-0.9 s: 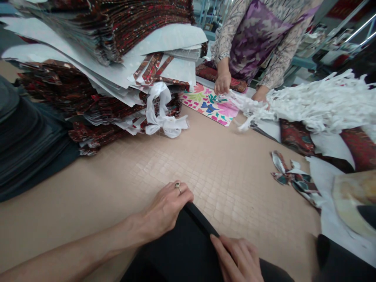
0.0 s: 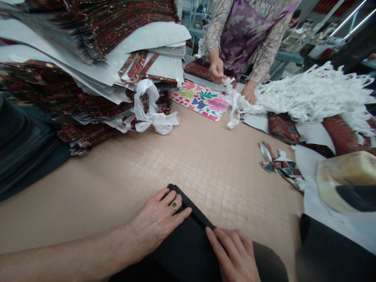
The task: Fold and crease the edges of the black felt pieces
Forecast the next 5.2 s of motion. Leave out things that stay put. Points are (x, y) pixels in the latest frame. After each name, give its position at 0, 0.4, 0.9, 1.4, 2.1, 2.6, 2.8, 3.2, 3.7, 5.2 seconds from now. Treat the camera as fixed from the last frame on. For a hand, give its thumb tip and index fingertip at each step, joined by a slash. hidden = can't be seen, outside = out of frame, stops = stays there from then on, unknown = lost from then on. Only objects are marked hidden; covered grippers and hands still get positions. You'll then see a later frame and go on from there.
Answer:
black felt piece: (191, 247) (199, 256) (208, 268) (203, 268) (219, 275) (210, 267) (213, 266) (219, 268) (227, 273) (222, 265)
left hand: (176, 222)/(189, 209) (179, 236)/(201, 220) (201, 255)/(217, 235) (178, 214)/(191, 208) (213, 243)/(219, 244) (213, 239)/(222, 246) (213, 239)/(222, 243) (212, 248)/(228, 243) (207, 257)/(228, 247) (249, 272)/(279, 260)
right hand: (221, 250)/(207, 233) (229, 254)/(217, 239) (236, 264)/(221, 246) (251, 260)/(247, 243) (243, 254)/(237, 245) (237, 249)/(232, 247) (252, 256)/(235, 247) (278, 275)/(261, 260) outside/(275, 263) outside/(292, 267)

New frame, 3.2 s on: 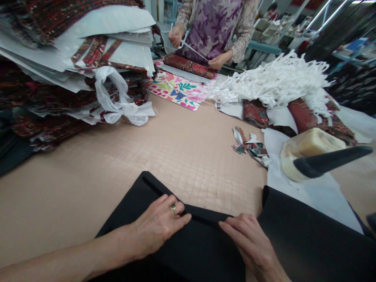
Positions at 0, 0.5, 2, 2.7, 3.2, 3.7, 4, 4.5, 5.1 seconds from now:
black felt piece: (182, 239) (189, 242) (185, 236) (181, 237) (165, 236) (155, 250) (158, 230) (147, 229) (144, 238)
left hand: (177, 223)/(192, 217) (173, 231)/(192, 220) (211, 239)/(237, 226) (195, 241)/(208, 218) (155, 196)/(160, 195) (116, 258)/(120, 246) (151, 199)/(151, 202) (148, 196)/(152, 195) (137, 211)/(140, 216)
right hand: (232, 236)/(219, 226) (249, 246)/(231, 228) (261, 247)/(247, 229) (251, 252)/(238, 232) (215, 228)/(213, 218) (194, 255)/(185, 257) (182, 233)/(176, 225) (171, 213)/(171, 206) (164, 215)/(164, 211)

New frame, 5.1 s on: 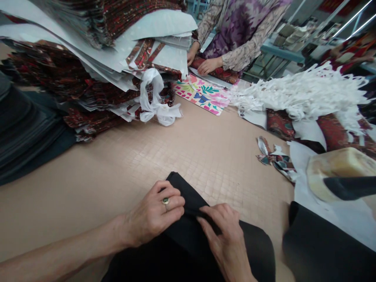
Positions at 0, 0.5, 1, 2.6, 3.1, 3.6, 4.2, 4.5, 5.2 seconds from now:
black felt piece: (188, 237) (185, 237) (173, 234) (195, 236) (184, 222) (181, 223) (177, 232) (173, 227) (169, 217)
left hand: (180, 210)/(183, 215) (179, 199)/(186, 188) (178, 199)/(174, 200) (166, 260)/(171, 275) unknown
right hand: (203, 217)/(201, 213) (212, 224)/(207, 221) (187, 200)/(186, 204) unknown

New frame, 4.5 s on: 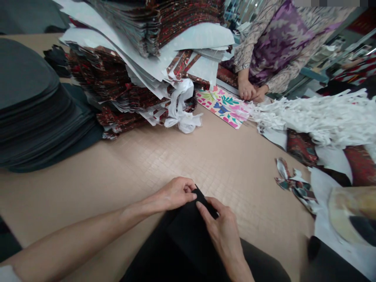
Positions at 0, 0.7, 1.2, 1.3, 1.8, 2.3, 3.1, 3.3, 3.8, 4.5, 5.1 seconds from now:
black felt piece: (191, 243) (188, 231) (187, 231) (187, 232) (195, 237) (199, 240) (213, 255) (215, 258) (216, 259) (214, 257) (227, 280)
left hand: (196, 198)/(195, 197) (193, 192)/(193, 194) (196, 191)/(194, 194) (197, 190)/(193, 195) (189, 190)/(190, 193) (197, 195)/(198, 201) (193, 216)/(210, 210) (195, 218)/(213, 212) (199, 222)/(219, 218) (196, 217)/(212, 211) (235, 248)/(236, 243)
right hand: (200, 204)/(201, 202) (200, 202)/(198, 196) (203, 201)/(196, 192) (202, 202)/(194, 193) (224, 228)/(219, 222) (228, 236)/(218, 223) (239, 245)/(231, 236) (241, 251)/(232, 238) (243, 259)/(233, 241) (243, 257)/(228, 233) (272, 272)/(268, 257)

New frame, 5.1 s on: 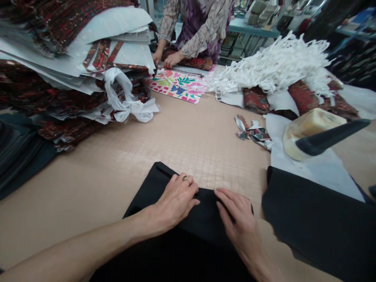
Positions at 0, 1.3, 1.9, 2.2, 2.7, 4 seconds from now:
black felt piece: (188, 223) (190, 219) (197, 217) (200, 217) (196, 213) (198, 211)
left hand: (195, 199)/(195, 195) (191, 195)/(199, 195) (189, 198)/(203, 195) (188, 197)/(203, 194) (207, 206)/(228, 200) (214, 207)/(243, 199)
right hand: (224, 204)/(217, 194) (222, 201)/(209, 197) (254, 212)/(238, 203) (255, 214)/(240, 200) (254, 209)/(239, 199) (268, 212)/(260, 197)

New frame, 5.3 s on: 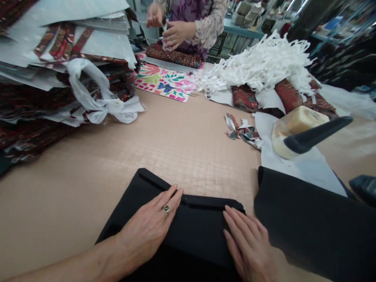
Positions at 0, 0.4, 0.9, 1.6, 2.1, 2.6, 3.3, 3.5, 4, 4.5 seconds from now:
black felt piece: (175, 227) (163, 223) (164, 239) (153, 228) (136, 219) (132, 216) (128, 213) (127, 213) (133, 213) (145, 215)
left hand: (161, 221)/(181, 199) (136, 190)/(153, 182) (147, 192)/(154, 190) (142, 194)/(146, 190) (131, 202)/(135, 197) (134, 187)/(141, 170) (133, 180)/(142, 167) (131, 179)/(141, 167) (136, 177)/(143, 166) (135, 176)/(144, 175)
right hand: (231, 231)/(225, 216) (215, 219)/(207, 206) (212, 233)/(210, 233) (172, 220)/(166, 209) (154, 204)/(153, 202) (140, 189)/(146, 185) (142, 186)/(135, 179) (144, 186)/(133, 179) (153, 191)/(143, 182) (180, 205)/(170, 199)

